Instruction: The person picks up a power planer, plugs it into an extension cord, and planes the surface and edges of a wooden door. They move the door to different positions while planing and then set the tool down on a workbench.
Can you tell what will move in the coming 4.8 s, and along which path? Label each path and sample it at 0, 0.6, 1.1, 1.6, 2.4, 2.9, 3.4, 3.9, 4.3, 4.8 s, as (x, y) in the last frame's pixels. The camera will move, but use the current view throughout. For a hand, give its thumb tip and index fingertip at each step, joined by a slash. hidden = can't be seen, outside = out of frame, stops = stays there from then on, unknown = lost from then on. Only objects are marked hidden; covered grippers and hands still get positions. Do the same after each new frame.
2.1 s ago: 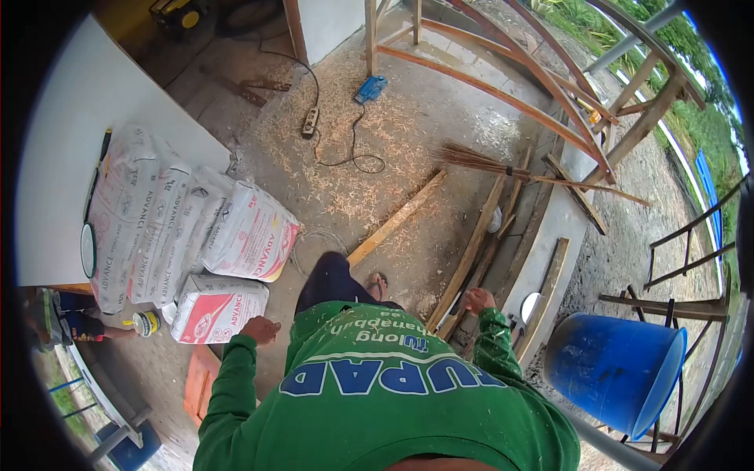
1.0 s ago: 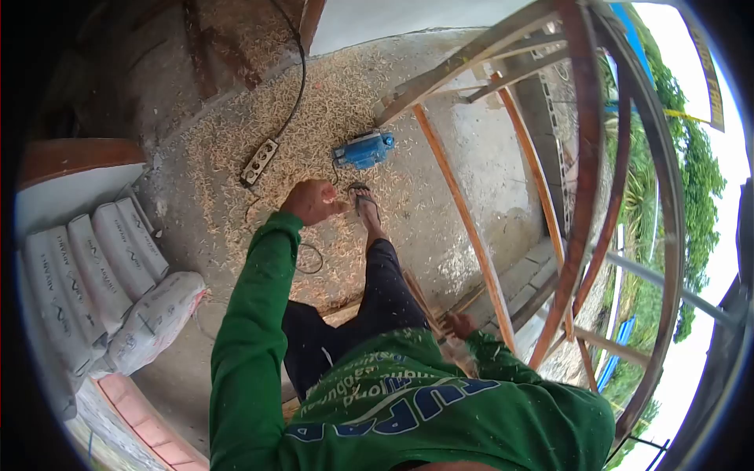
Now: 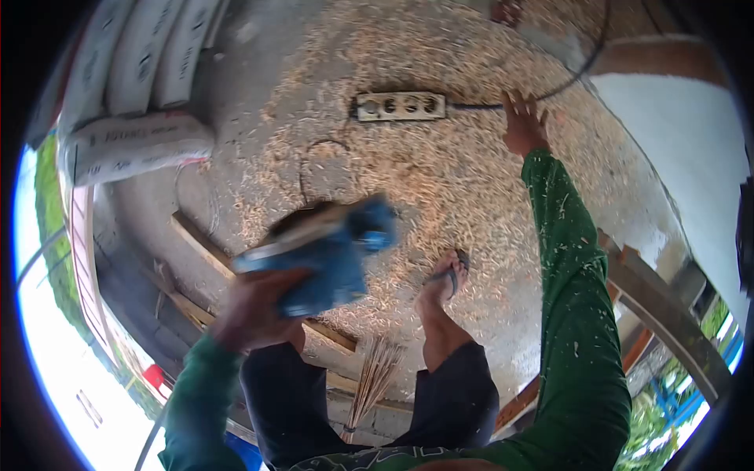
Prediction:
blue electric planer: (318, 257) (131, 390) (124, 449) hidden (122, 456) (107, 447) (98, 435) (81, 399) (75, 396) (95, 394)
power strip with black extension cord: (401, 107) (348, 256) (112, 418) hidden (77, 377) (68, 369) (55, 343) (58, 325) (75, 300) (84, 278)
left hand: (298, 312)/(305, 276) (130, 394)/(138, 391) (122, 469)/(122, 465) unknown
right hand: (513, 124)/(508, 94) (394, 276)/(413, 268) unknown

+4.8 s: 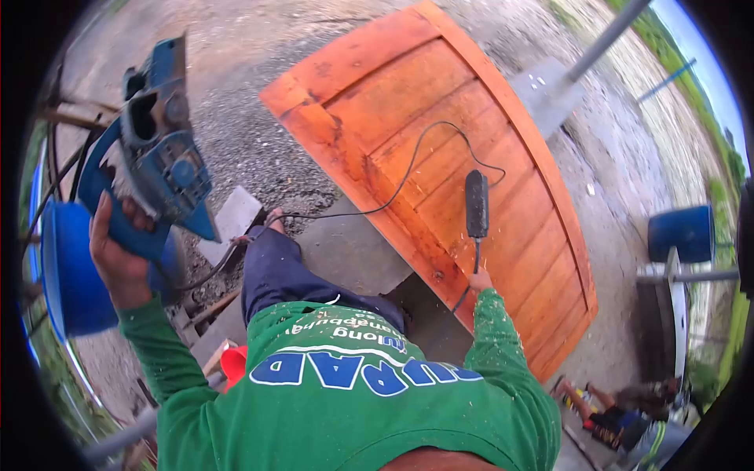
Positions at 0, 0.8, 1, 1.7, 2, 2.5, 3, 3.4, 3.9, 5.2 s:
blue electric planer: (155, 153) (164, 73) (163, 44) (199, 28) (207, 21) (220, 60) (225, 97) (244, 85) (270, 60) (274, 54)
power strip with black extension cord: (477, 204) (486, 239) stops
left hand: (105, 195)/(118, 199) (151, 81)/(151, 84) (143, 55)/(146, 58) (186, 27)/(188, 35) (197, 20)/(198, 27) (210, 61)/(212, 63) (211, 97)/(217, 99) (229, 85)/(236, 86) (263, 58)/(269, 59) (265, 54)/(270, 55)
right hand: (468, 271)/(473, 271) (305, 146)/(342, 119) (312, 154)/(350, 128) (205, 155)/(214, 138) (230, 157)/(238, 159) (232, 209)/(238, 212) (212, 218)/(218, 220) (207, 227)/(212, 229) (217, 222)/(224, 224) (234, 211)/(239, 212)

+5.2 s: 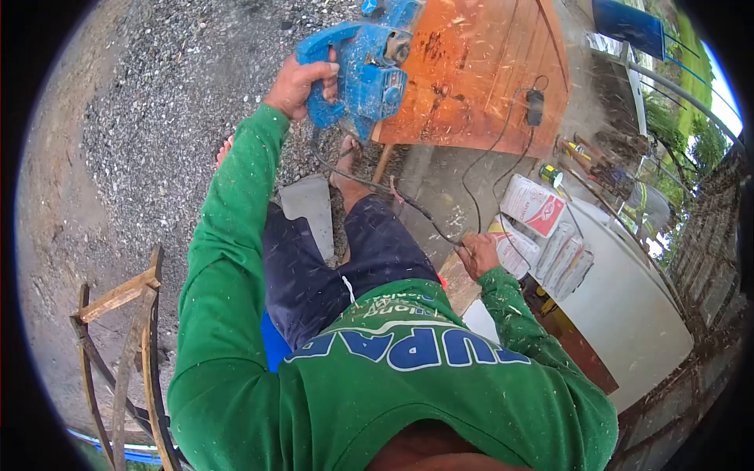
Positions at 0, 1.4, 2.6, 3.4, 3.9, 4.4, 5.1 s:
blue electric planer: (363, 68) outside (390, 59) outside outside outside outside
left hand: (330, 75)/(329, 66) outside (358, 59)/(356, 52) outside outside outside unknown
right hand: (462, 250)/(467, 247) (464, 208)/(466, 204) (499, 221)/(500, 215) (502, 147)/(502, 148) (534, 149)/(532, 146) (519, 186)/(517, 183) (532, 58)/(530, 66)

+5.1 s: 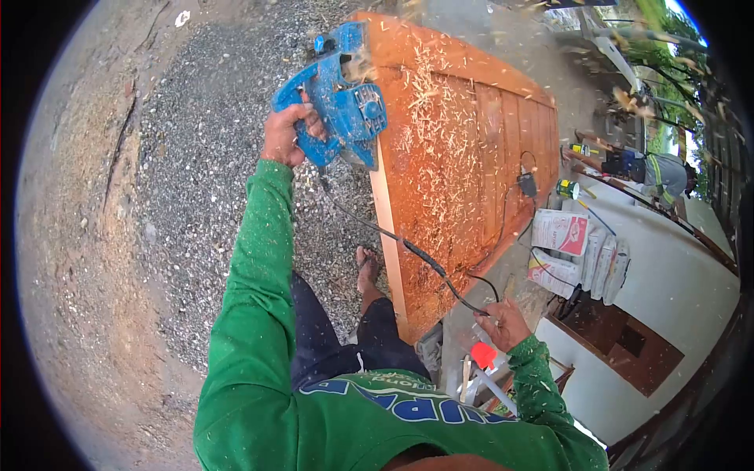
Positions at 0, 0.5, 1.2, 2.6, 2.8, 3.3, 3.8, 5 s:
blue electric planer: (339, 100) (325, 53) (357, 268) (288, 90) (288, 224) (339, 402) (389, 384) (375, 293)
left hand: (308, 107)/(309, 101) (295, 48)/(298, 46) (333, 284)/(329, 271) (261, 93)/(263, 86) (267, 228)/(264, 218) (343, 419)/(331, 411) (376, 396)/(373, 392) (354, 305)/(353, 299)
right hand: (480, 322)/(483, 316) (474, 311)/(476, 300) (507, 315)/(508, 307) (503, 296)/(507, 289) (508, 311)/(510, 302) (501, 366)/(503, 357) (494, 377)/(496, 370) (473, 312)/(470, 292)

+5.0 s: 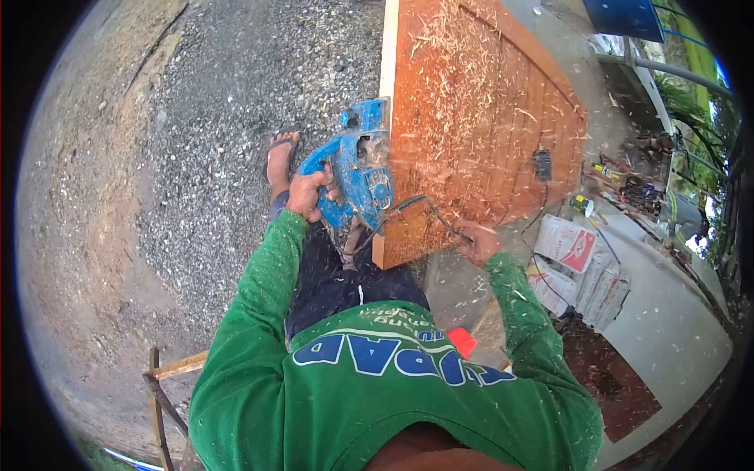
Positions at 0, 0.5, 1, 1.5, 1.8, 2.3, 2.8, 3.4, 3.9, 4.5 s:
blue electric planer: (356, 167) (359, 94) (360, 45) outside outside outside outside (311, 16) (342, 253) (367, 256)
left hand: (329, 175)/(330, 169) (332, 104)/(332, 102) (334, 49)/(335, 47) (341, 3)/(341, 2) outside outside outside (292, 14)/(292, 13) (319, 271)/(317, 262) (346, 268)/(344, 257)
right hand: (464, 251)/(464, 226) (419, 199)/(449, 186) (401, 142)/(444, 123) (414, 164)/(452, 132) (414, 160)/(452, 122) (413, 159)/(452, 124) (415, 161)/(453, 127) (418, 156)/(448, 133) (495, 268)/(491, 257) (495, 278)/(491, 267)

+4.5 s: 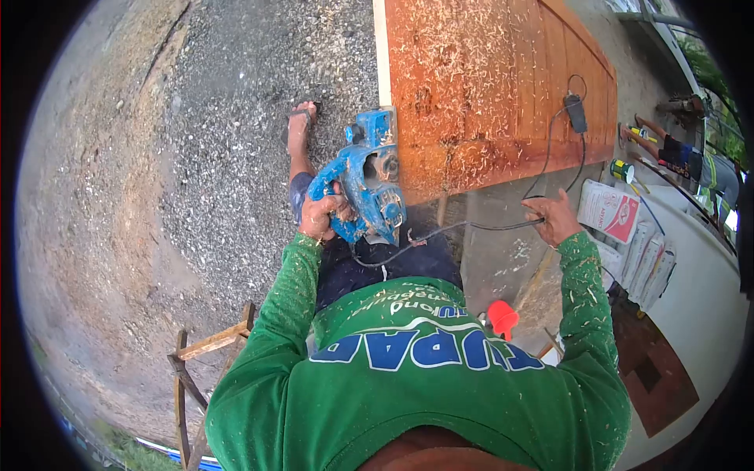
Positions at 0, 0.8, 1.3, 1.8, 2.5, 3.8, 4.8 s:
blue electric planer: (365, 180) (348, 36) outside outside outside (281, 29) (358, 192)
left hand: (339, 195)/(338, 184) (327, 47)/(329, 46) outside outside outside (265, 29)/(267, 29) (336, 210)/(333, 201)
right hand: (531, 217)/(525, 203) (456, 63)/(465, 55) (428, 9)/(461, 15) (429, 25)/(464, 23) (421, 23)/(455, 12) (412, 40)/(442, 23) (508, 251)/(497, 241)

